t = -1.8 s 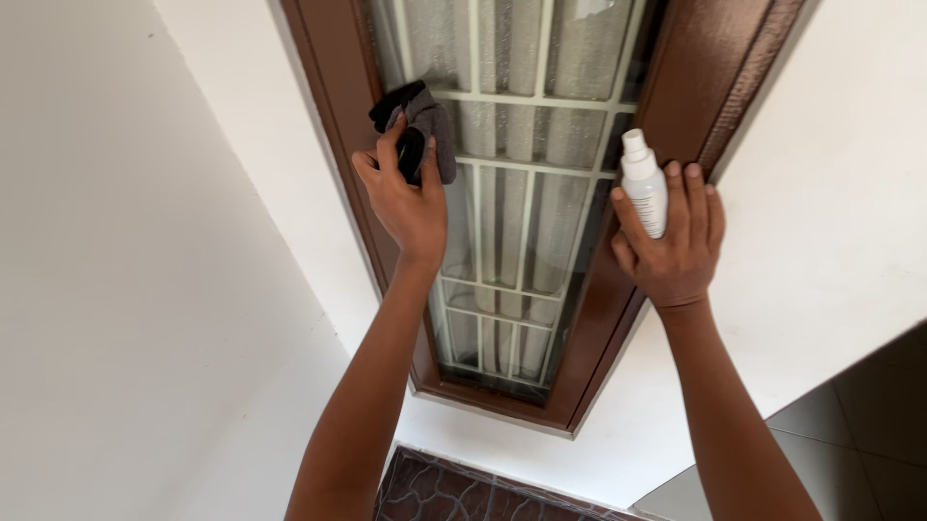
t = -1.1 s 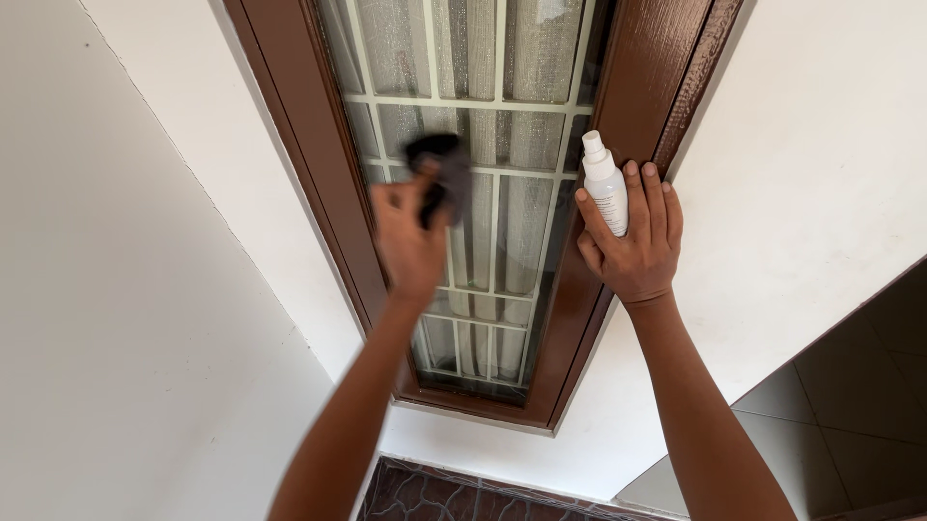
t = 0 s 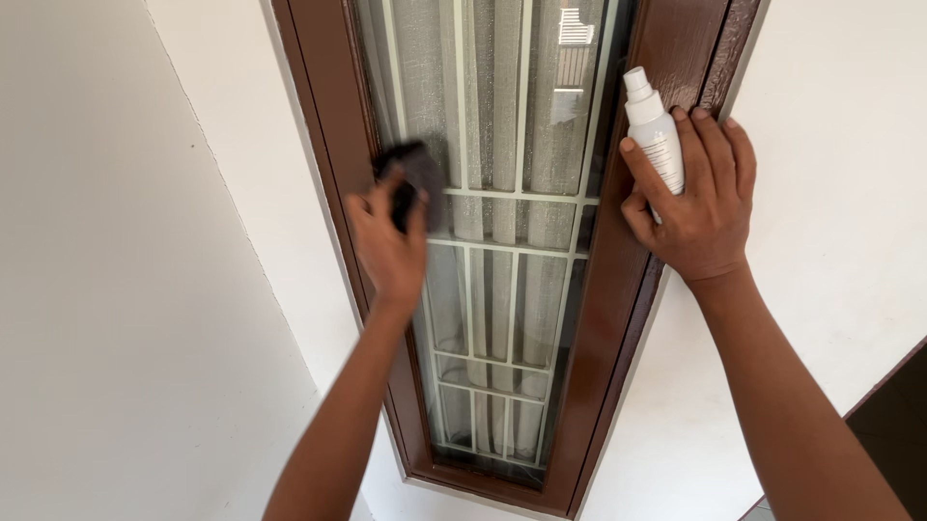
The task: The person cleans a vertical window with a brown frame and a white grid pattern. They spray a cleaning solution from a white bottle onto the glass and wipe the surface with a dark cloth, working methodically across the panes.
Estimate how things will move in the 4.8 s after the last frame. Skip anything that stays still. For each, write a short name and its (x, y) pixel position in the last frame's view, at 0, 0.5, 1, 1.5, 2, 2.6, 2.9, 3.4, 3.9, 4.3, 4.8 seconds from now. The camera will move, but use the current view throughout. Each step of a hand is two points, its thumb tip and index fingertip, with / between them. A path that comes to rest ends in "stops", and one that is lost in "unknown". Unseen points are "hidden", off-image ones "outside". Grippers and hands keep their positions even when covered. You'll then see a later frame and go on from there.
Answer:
dark grey and black cloth: (413, 184) (575, 181) (399, 168) (574, 179) (402, 139) (551, 197) (411, 161) (523, 225) (459, 240) (546, 277) (476, 285)
white spray bottle: (655, 140) (653, 139) (653, 145) (646, 147) (657, 150) (656, 147) (657, 146) (660, 142) (665, 147) (626, 260) (625, 263)
left hand: (421, 204)/(398, 172) (578, 224)/(575, 173) (407, 180)/(384, 157) (578, 227)/(576, 173) (414, 148)/(389, 124) (548, 234)/(550, 188) (422, 177)/(398, 153) (520, 258)/(518, 217) (475, 254)/(451, 235) (543, 310)/(540, 276) (487, 310)/(473, 285)
right hand: (647, 173)/(626, 135) (645, 176)/(626, 135) (647, 181)/(627, 141) (642, 183)/(619, 143) (651, 185)/(632, 145) (651, 183)/(632, 143) (651, 184)/(632, 141) (654, 183)/(631, 142) (647, 193)/(636, 153) (621, 294)/(605, 266) (620, 290)/(601, 267)

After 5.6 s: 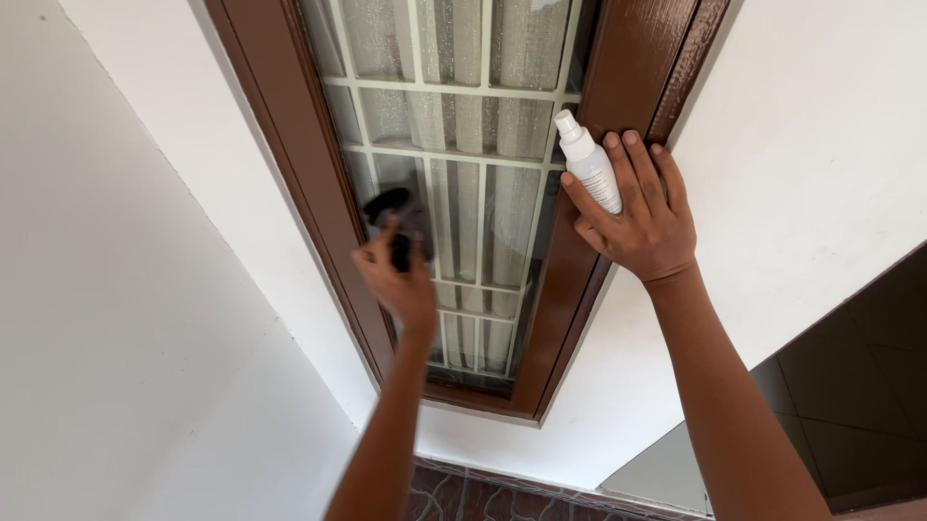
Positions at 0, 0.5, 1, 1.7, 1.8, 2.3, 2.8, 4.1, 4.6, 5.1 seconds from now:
dark grey and black cloth: (401, 227) (474, 237) (463, 172) (381, 198) (421, 182) (498, 279) (412, 151) (389, 243) (448, 280) (406, 252)
white spray bottle: (589, 166) (589, 165) (590, 164) (591, 167) (589, 165) (590, 167) (589, 168) (588, 168) (601, 187) (501, 351)
left hand: (417, 239)/(398, 225) (477, 262)/(472, 235) (470, 209)/(456, 171) (396, 211)/(370, 195) (436, 207)/(415, 182) (494, 294)/(509, 281) (418, 182)/(408, 147) (410, 256)/(384, 244) (450, 301)/(442, 275) (409, 277)/(398, 248)
right hand: (585, 197)/(563, 172) (586, 195)/(562, 169) (585, 196)/(564, 169) (586, 195)/(564, 172) (584, 196)/(564, 171) (587, 196)/(564, 172) (587, 197)/(565, 172) (585, 198)/(561, 171) (587, 216)/(576, 186) (488, 374)/(505, 341)

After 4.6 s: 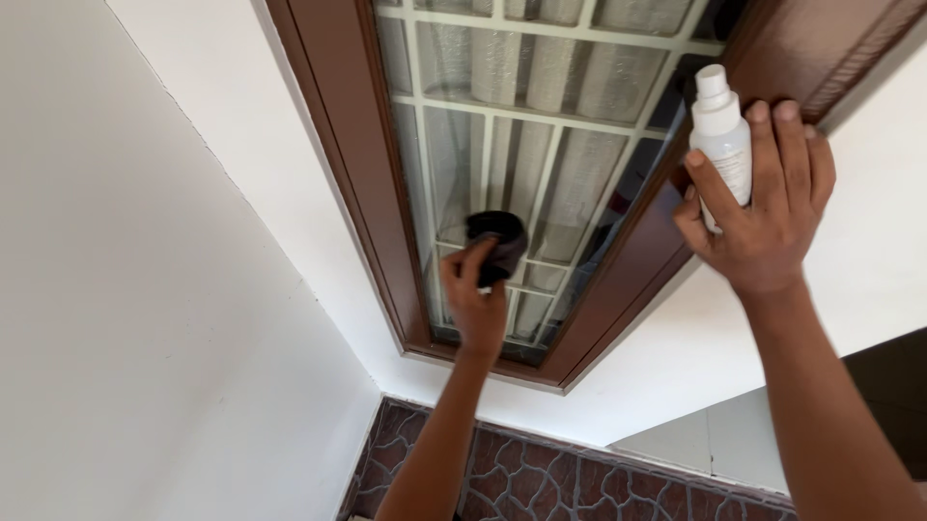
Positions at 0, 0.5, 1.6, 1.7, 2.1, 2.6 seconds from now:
dark grey and black cloth: (497, 245) (450, 210) (465, 307) (470, 321) (464, 324) (455, 287)
white spray bottle: (721, 149) (550, 325) (538, 315) (539, 317) (545, 321) (539, 313)
left hand: (496, 268)/(492, 240) (452, 239)/(443, 207) (472, 310)/(451, 309) (473, 320)/(460, 321) (464, 322)/(452, 327) (456, 282)/(443, 287)
right hand: (691, 184)/(690, 147) (533, 348)/(557, 316) (532, 339)/(537, 295) (536, 341)/(538, 297) (545, 347)/(544, 304) (537, 339)/(539, 294)

